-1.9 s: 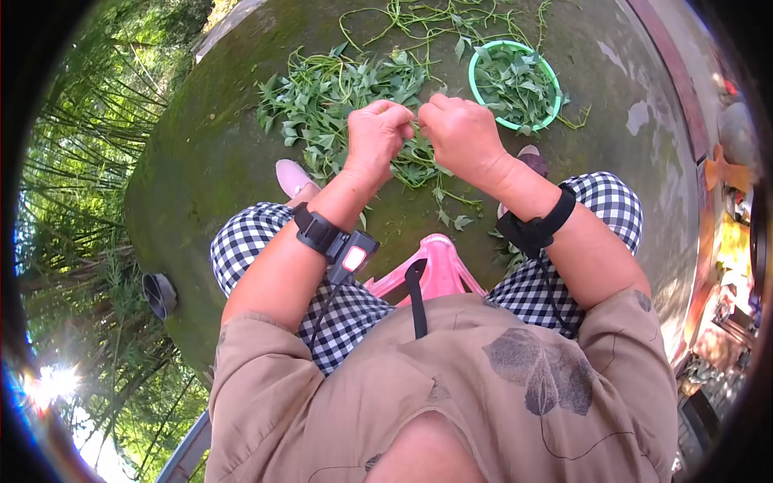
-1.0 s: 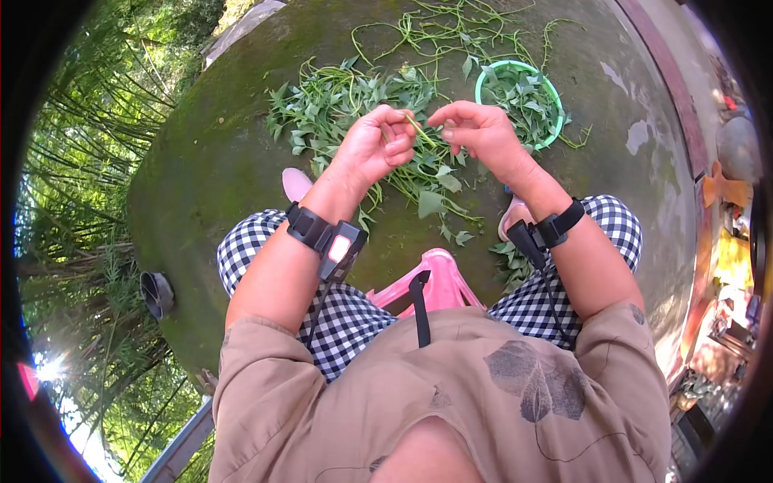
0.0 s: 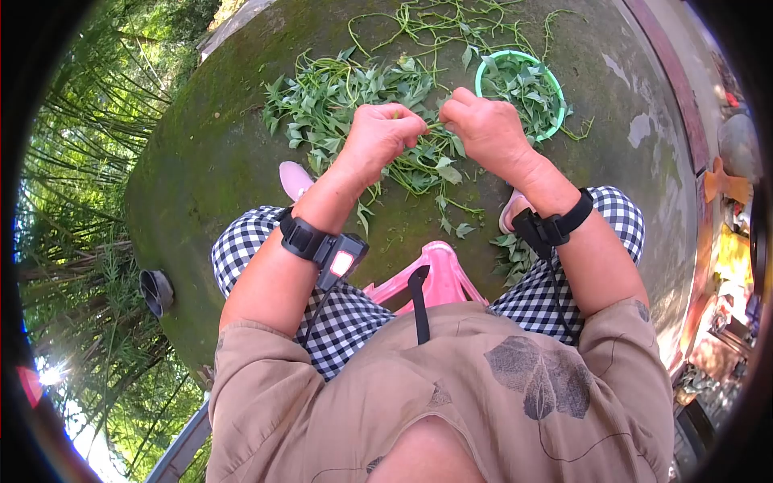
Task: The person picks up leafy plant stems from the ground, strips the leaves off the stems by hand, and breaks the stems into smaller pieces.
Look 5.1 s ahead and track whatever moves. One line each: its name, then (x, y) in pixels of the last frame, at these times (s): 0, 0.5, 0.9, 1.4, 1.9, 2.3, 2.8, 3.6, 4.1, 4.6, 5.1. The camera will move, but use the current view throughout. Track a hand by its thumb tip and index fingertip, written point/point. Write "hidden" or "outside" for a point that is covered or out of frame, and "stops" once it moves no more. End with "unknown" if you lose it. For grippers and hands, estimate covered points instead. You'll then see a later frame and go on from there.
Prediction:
left hand: (422, 124)/(425, 128) (428, 132)/(429, 135) (426, 134)/(426, 140) (426, 126)/(425, 132) (424, 122)/(426, 124) (423, 127)/(423, 130) (422, 128)/(424, 132) (422, 137)/(428, 136) (430, 133)/(428, 140) (431, 136)/(429, 141) (429, 140)/(426, 144)
right hand: (456, 124)/(453, 122) (460, 130)/(456, 126) (453, 132)/(454, 129) (441, 133)/(443, 126) (445, 124)/(445, 119) (439, 132)/(441, 127) (445, 119)/(446, 119) (454, 126)/(453, 121) (452, 138)/(448, 134) (451, 141)/(447, 136) (448, 146)/(446, 143)

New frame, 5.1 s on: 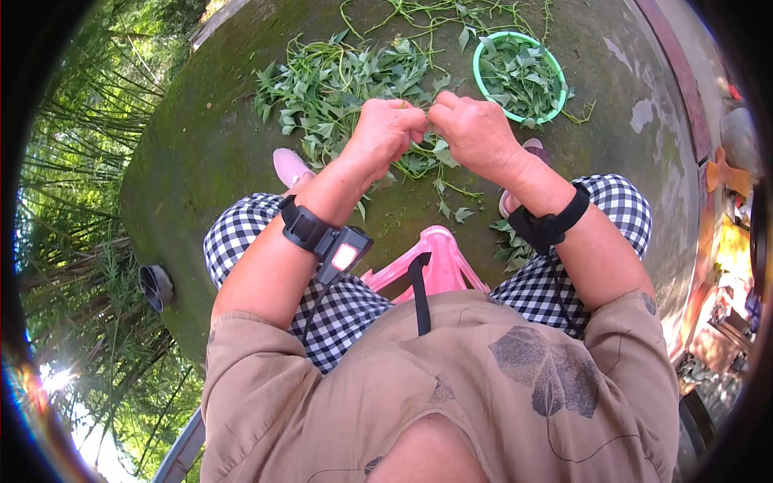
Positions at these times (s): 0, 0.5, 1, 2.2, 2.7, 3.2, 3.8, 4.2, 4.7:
thin green plant stem: (428, 118) (425, 121) (438, 113) (430, 107) (428, 90) (425, 96) (419, 96) (416, 98) (388, 94)
left hand: (424, 122)/(420, 126) (420, 113)/(418, 119) (423, 118)/(422, 122) (430, 104)/(430, 107) (422, 85)/(422, 92) (416, 91)/(420, 96) (413, 89)/(413, 95) (413, 91)/(413, 97) (407, 101)/(407, 107)
right hand: (445, 128)/(442, 124) (431, 121)/(430, 123) (469, 83)/(470, 88) (477, 83)/(454, 52) (447, 96)/(439, 83) (436, 98)/(435, 91) (427, 95)/(427, 91) (425, 94)/(422, 91) (475, 46)/(473, 46)

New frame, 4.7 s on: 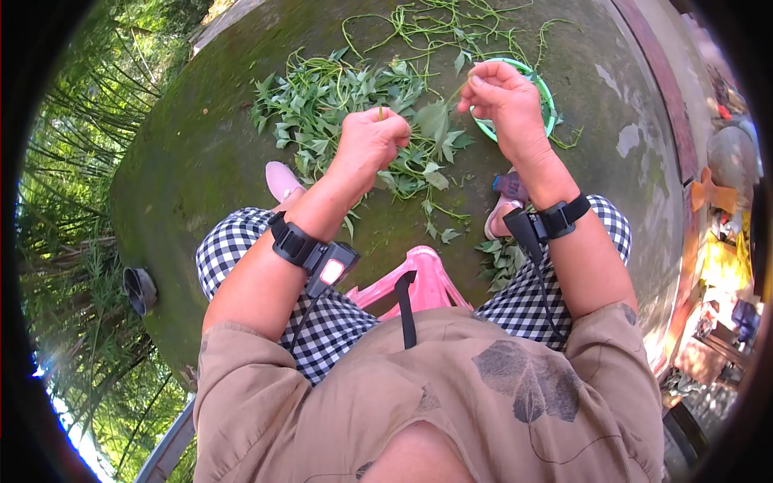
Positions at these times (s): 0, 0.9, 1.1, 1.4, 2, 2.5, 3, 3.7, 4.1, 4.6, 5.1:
thin green plant stem: (389, 118) (404, 142) (394, 152) (415, 123) (423, 133) (421, 142) (428, 140) (424, 135) (425, 135) (422, 129) (410, 115)
left hand: (406, 127)/(406, 132) (403, 121)/(413, 130) (380, 100)/(390, 112) (345, 86)/(348, 96) (393, 149)/(388, 140) (388, 137)/(385, 132) (422, 149)/(419, 153) (421, 143)/(420, 149) (419, 135)/(421, 142) (410, 117)/(416, 122) (385, 97)/(393, 97)
right hand: (474, 77)/(472, 77) (447, 135)/(445, 129) (406, 166)/(400, 169) (440, 138)/(437, 141) (460, 137)/(461, 133) (462, 151)/(458, 145) (444, 135)/(444, 131) (439, 130)/(438, 126) (439, 133)/(438, 129) (429, 126)/(436, 123) (426, 126)/(430, 129)

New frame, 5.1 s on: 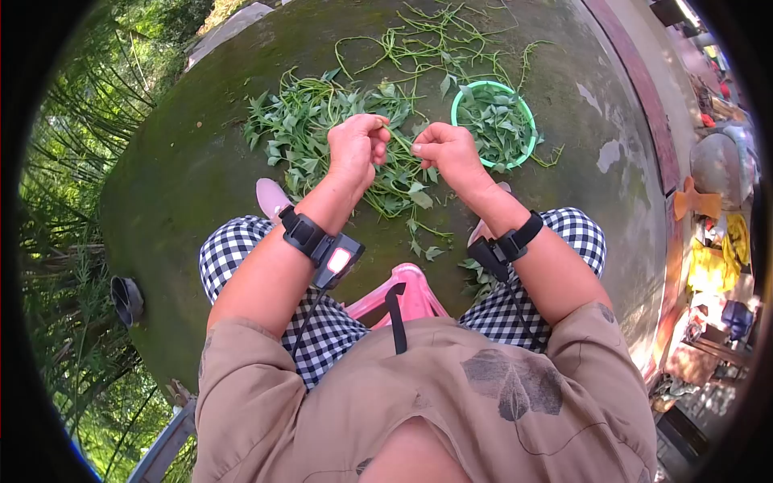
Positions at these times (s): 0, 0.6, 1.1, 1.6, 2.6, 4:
thin green plant stem: (400, 138) (353, 128) (416, 146) (410, 150) (398, 170) (415, 164)
left hand: (378, 121)/(385, 121) (355, 107)/(364, 103) (406, 141)/(407, 149) (405, 148)/(403, 151) (395, 160)/(405, 152) (412, 164)/(412, 168)
right hand: (414, 148)/(417, 150) (437, 149)/(438, 146) (428, 152)/(429, 148) (416, 152)/(416, 148) (441, 157)/(437, 146) (424, 167)/(422, 164)

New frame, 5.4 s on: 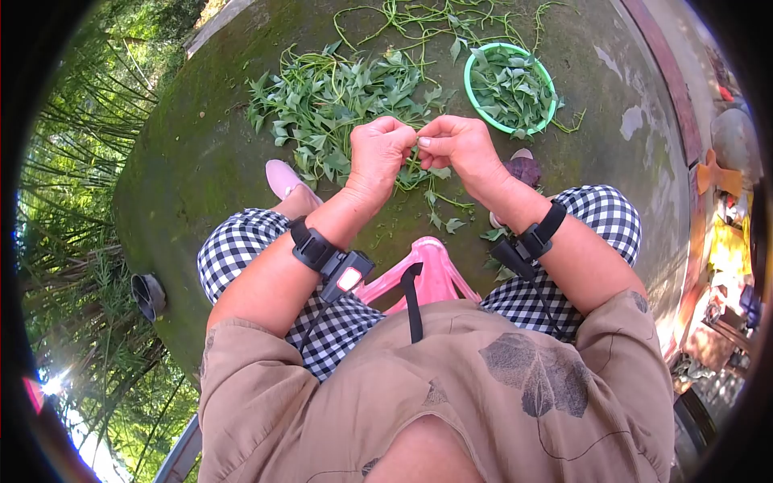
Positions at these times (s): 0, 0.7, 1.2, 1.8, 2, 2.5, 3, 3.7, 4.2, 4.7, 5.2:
pink plastic stool: (423, 274) (423, 274) (423, 274) (429, 282) (423, 287) (376, 287) (383, 284) (353, 283) (331, 266) stops
left hand: (410, 135)/(412, 140) (418, 162)/(416, 167) (408, 243)/(415, 240) (406, 296)/(397, 304) (406, 300)/(388, 309) (379, 301)/(358, 309) (375, 304)/(367, 306) (366, 294)/(348, 306) (330, 273)/(333, 267) (256, 75)/(263, 83) (254, 37)/(258, 43)
right hand: (421, 142)/(419, 141) (426, 130)/(426, 126) (545, 70)/(550, 62) (580, 142)/(576, 132) (549, 73)/(540, 70) (554, 78)/(545, 72) (405, 182)/(405, 174) (514, 102)/(514, 95) (402, 180)/(404, 176) (335, 168)/(335, 168) (354, 117)/(361, 115)

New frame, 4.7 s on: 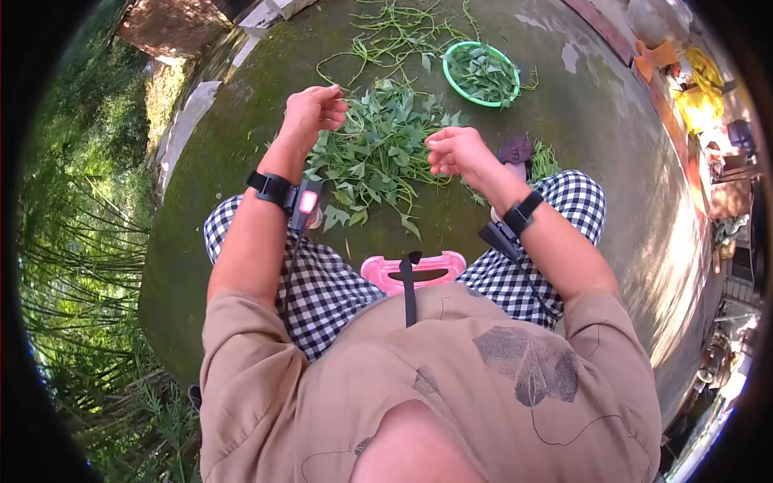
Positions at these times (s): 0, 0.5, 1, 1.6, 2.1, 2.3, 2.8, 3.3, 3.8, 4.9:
stem with broad pointed leaves: hidden hidden (381, 147) (364, 102) (391, 120) (401, 112) (402, 96) (398, 110) (404, 97) (401, 84)
left hand: (336, 91)/(340, 99) (315, 65)/(318, 71) (332, 83)/(335, 90) (362, 80)/(365, 83) (407, 88)/(409, 93) (412, 85)/(414, 89) (418, 84)/(419, 90) (411, 84)/(409, 89) (412, 77)/(410, 83) (406, 63)/(413, 70)
right hand: (432, 142)/(430, 144) (382, 137)/(387, 135) (380, 143)/(384, 135) (398, 65)/(392, 53) (439, 76)/(431, 67) (431, 77)/(425, 74) (427, 84)/(427, 85) (417, 86)/(416, 87) (425, 60)/(422, 61) (433, 47)/(428, 47)

